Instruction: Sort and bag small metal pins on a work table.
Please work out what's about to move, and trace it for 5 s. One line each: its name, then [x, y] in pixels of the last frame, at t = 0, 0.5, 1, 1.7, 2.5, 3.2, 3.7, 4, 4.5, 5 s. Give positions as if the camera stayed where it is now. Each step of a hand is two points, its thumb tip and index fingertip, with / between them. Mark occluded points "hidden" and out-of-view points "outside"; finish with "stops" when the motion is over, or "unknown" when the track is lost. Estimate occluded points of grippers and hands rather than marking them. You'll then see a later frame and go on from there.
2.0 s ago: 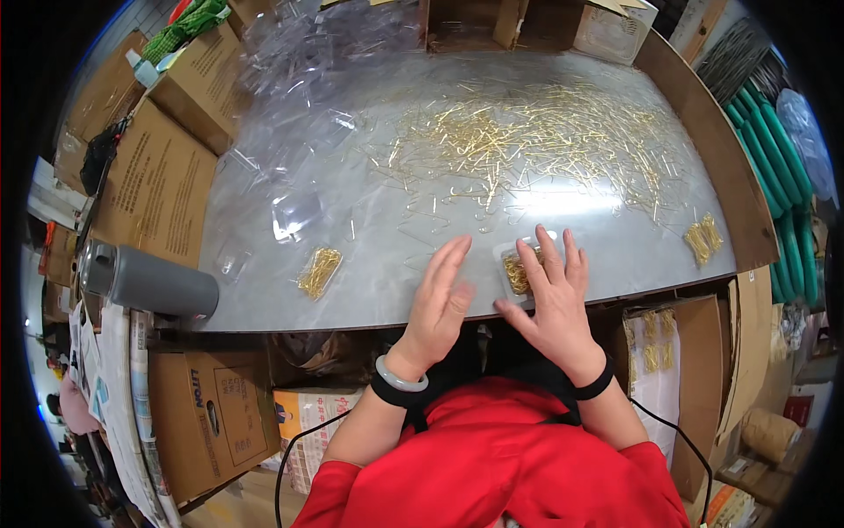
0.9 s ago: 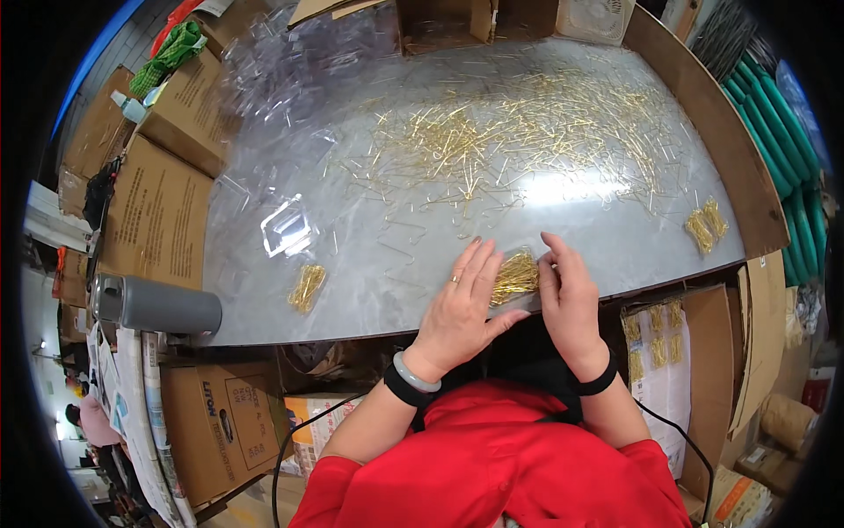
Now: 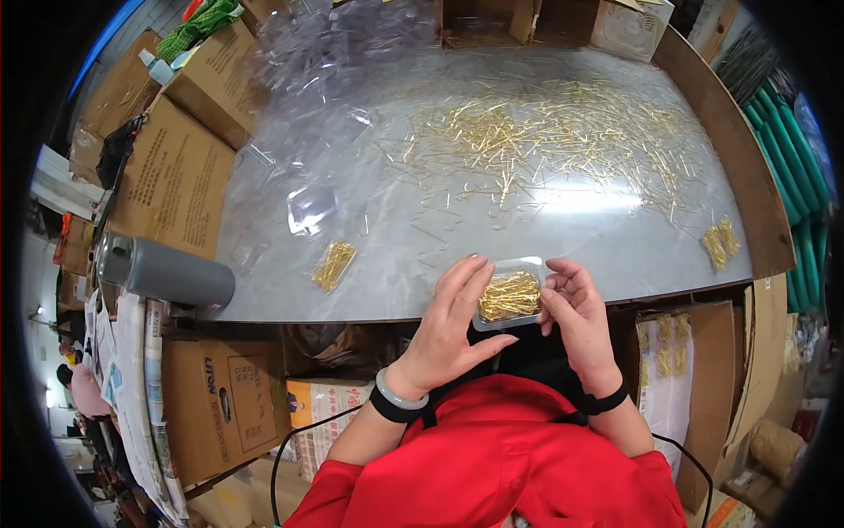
clear plastic tray of gold pins: [509, 294] [429, 290] [402, 292] [418, 261] [424, 254] [413, 258] [419, 239] stops
small bunch of gold pins: hidden hidden hidden hidden hidden [571, 227] [552, 224] [538, 231] [531, 263] [533, 266]
left hand: [504, 336]/[493, 265] [434, 322]/[404, 261] [415, 318]/[375, 271] [429, 289]/[393, 236] [425, 280]/[395, 225] [415, 284]/[378, 235] [466, 306]/[457, 270] [503, 297]/[484, 248] [511, 300]/[489, 237] [525, 296]/[517, 241]
right hand: [543, 292]/[544, 264] [501, 294]/[495, 268] [459, 282]/[437, 244] [527, 296]/[521, 241] [522, 266]/[528, 226] [510, 269]/[531, 229] [550, 257]/[543, 225] [554, 271]/[547, 240] [555, 275]/[555, 241] [550, 244]/[522, 220]

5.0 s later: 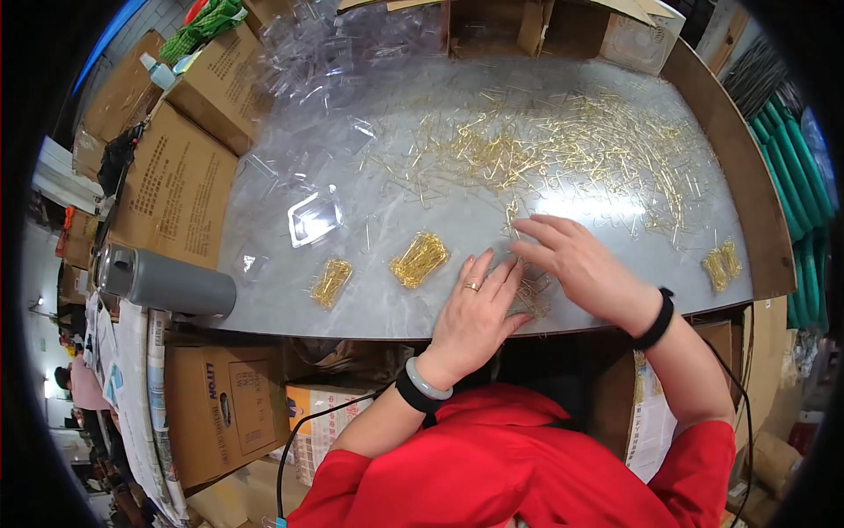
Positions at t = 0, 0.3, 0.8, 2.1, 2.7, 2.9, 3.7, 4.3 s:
small bunch of gold pins: [531, 289] [531, 289] [528, 299] [500, 296] [515, 298] [530, 298] [525, 309] [529, 317]
left hand: [523, 317]/[516, 264] [524, 315]/[516, 264] [522, 326]/[514, 264] [484, 325]/[473, 291] [499, 310]/[494, 272] [517, 314]/[517, 277] [512, 320]/[517, 292] [507, 336]/[519, 309]
right hand: [549, 267]/[522, 243] [541, 258]/[546, 251] [544, 327]/[535, 280] [524, 309]/[519, 284] [548, 307]/[536, 280] [545, 324]/[546, 276] [550, 307]/[551, 289] [540, 326]/[548, 303]

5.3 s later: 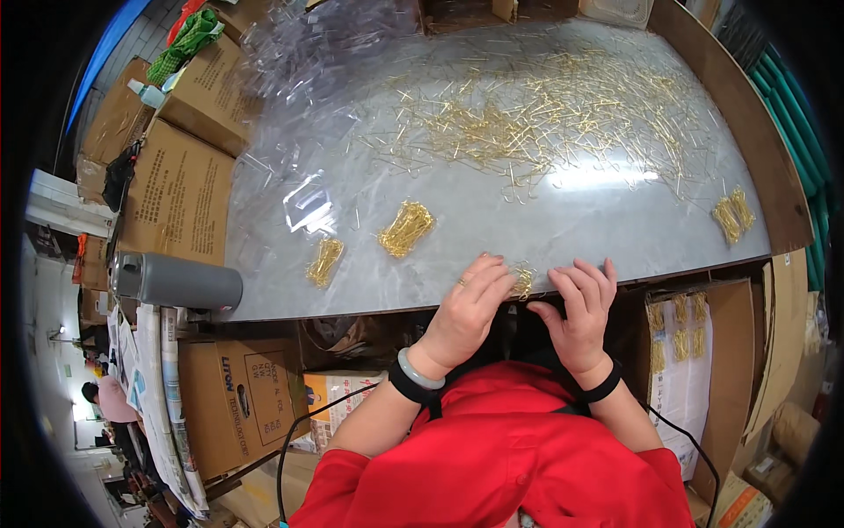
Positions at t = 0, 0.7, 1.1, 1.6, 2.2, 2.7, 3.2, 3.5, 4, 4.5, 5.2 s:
clear plastic tray of gold pins: [324, 261] [324, 261] [324, 261] [324, 261] [405, 317] [486, 328] [488, 325] [491, 325] [487, 331] [499, 334] [514, 334]
small bunch of gold pins: [521, 282] [507, 282] [503, 281] [499, 280] [522, 245] [522, 245] [522, 245] [522, 245] [522, 245] [522, 245] [508, 253]
left hand: [502, 295]/[511, 277] [501, 287]/[505, 265] [503, 286]/[510, 240] [305, 280]/[312, 286] [384, 329]/[389, 330] [458, 332]/[462, 331] [469, 329]/[462, 289] [474, 314]/[475, 293] [484, 325]/[481, 297] [489, 329]/[483, 295] [506, 325]/[503, 302]
right hand: [539, 296]/[552, 273] [520, 288]/[513, 266] [522, 284]/[514, 269] [526, 281]/[523, 271] [545, 258]/[545, 240] [498, 334]/[501, 304] [496, 332]/[493, 318] [487, 337]/[486, 323] [497, 331]/[499, 311] [546, 262]/[539, 235] [537, 262]/[522, 243]

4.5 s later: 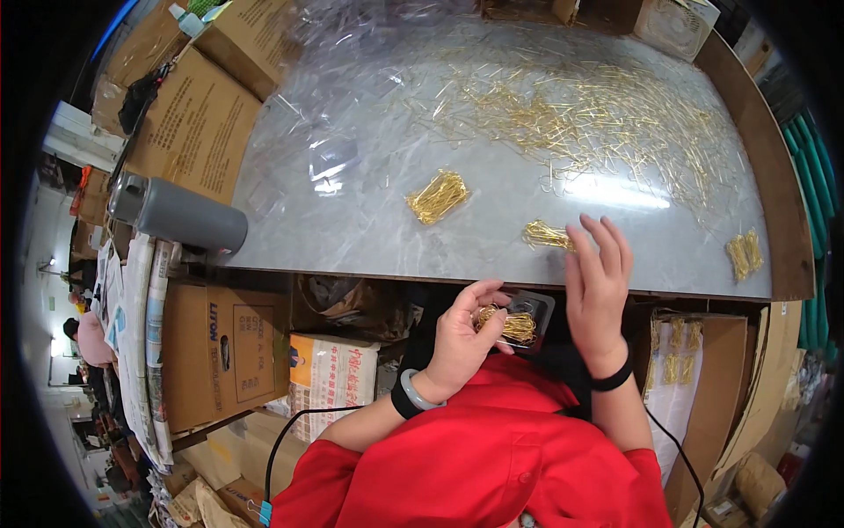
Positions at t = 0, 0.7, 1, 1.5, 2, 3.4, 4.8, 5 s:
clear plastic tray of gold pins: [513, 321] [524, 325] [521, 324] [519, 319] [519, 318] [536, 272] [526, 253] [523, 250]
small bunch of gold pins: [549, 236] [537, 241] [518, 296] [522, 307] hidden hidden hidden hidden
left hand: [501, 315]/[500, 280] [517, 314]/[516, 291] [516, 309]/[516, 288] [513, 315]/[512, 286] [511, 314]/[509, 281] [524, 277]/[522, 234] [539, 284]/[498, 204] [541, 281]/[508, 205]
right hand: [570, 258]/[570, 230] [560, 257]/[550, 234] [544, 314]/[536, 292] [542, 311]/[545, 304] [545, 320]/[537, 304] [567, 273]/[573, 241] [523, 242]/[532, 234] [529, 243]/[530, 228]

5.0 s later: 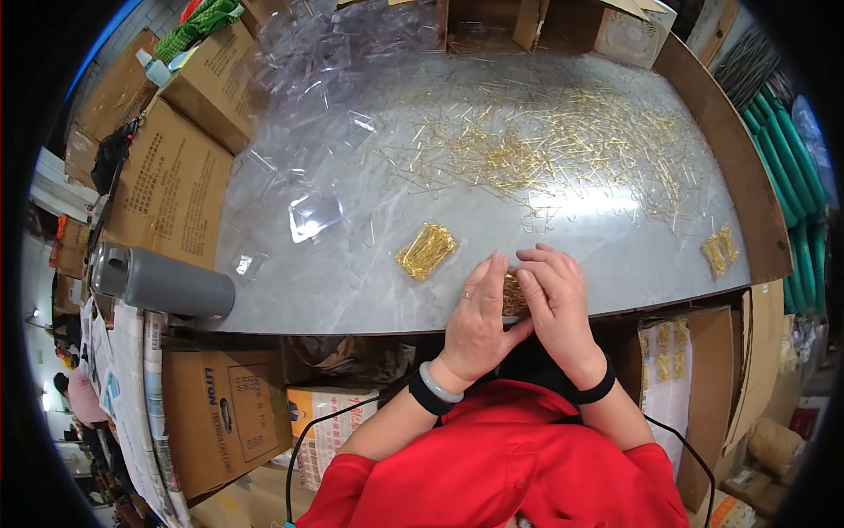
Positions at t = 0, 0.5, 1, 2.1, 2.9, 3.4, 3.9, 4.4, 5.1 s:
clear plastic tray of gold pins: [513, 293] [527, 289] [531, 286] [535, 286] [531, 285] [561, 277] [552, 284] [562, 274] [562, 274]
left hand: [531, 315]/[495, 253] [525, 315]/[509, 266] [528, 311]/[509, 263] [525, 316]/[513, 266] [542, 351]/[496, 259] [527, 351]/[479, 256] [529, 308]/[504, 248] [542, 293]/[539, 248] [537, 292]/[535, 248]
right hand: [517, 283]/[516, 269] [523, 320]/[537, 265] [544, 292]/[549, 285] [540, 300]/[544, 279] [503, 318]/[519, 264] [546, 295]/[564, 252] [540, 305]/[557, 256] [582, 276]/[584, 267] [562, 291]/[570, 263]

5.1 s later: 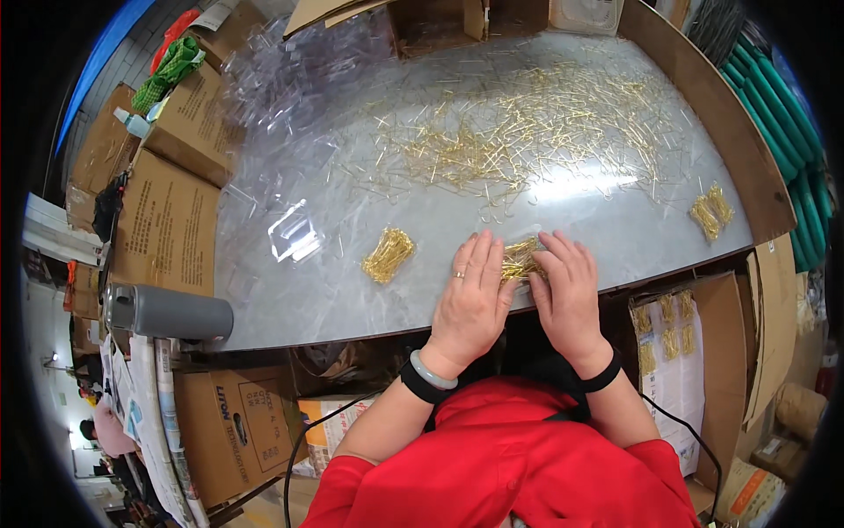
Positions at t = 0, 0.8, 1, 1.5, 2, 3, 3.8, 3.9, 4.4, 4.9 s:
clear plastic tray of gold pins: [520, 260] [470, 266] [459, 258] [452, 248] [452, 248] [452, 248] [452, 248] [443, 239] [430, 240] [430, 240]
small bunch of gold pins: hidden hidden hidden hidden hidden [525, 235] [543, 241] [552, 246] stops
left hand: [507, 281]/[497, 238] [489, 297]/[444, 248] [479, 289]/[429, 242] [506, 330]/[504, 301] [542, 324]/[517, 257] [538, 322]/[507, 252] [536, 319]/[502, 252] [531, 312]/[488, 250] [540, 315]/[507, 250] [542, 311]/[507, 248]
right hand: [533, 277]/[535, 248] [565, 232]/[545, 210] [562, 225]/[561, 187] [545, 253]/[559, 208] [544, 251]/[550, 223] [541, 257]/[537, 240] [553, 256]/[546, 229] [555, 255]/[561, 216] [548, 253]/[536, 232] [566, 277]/[584, 227]

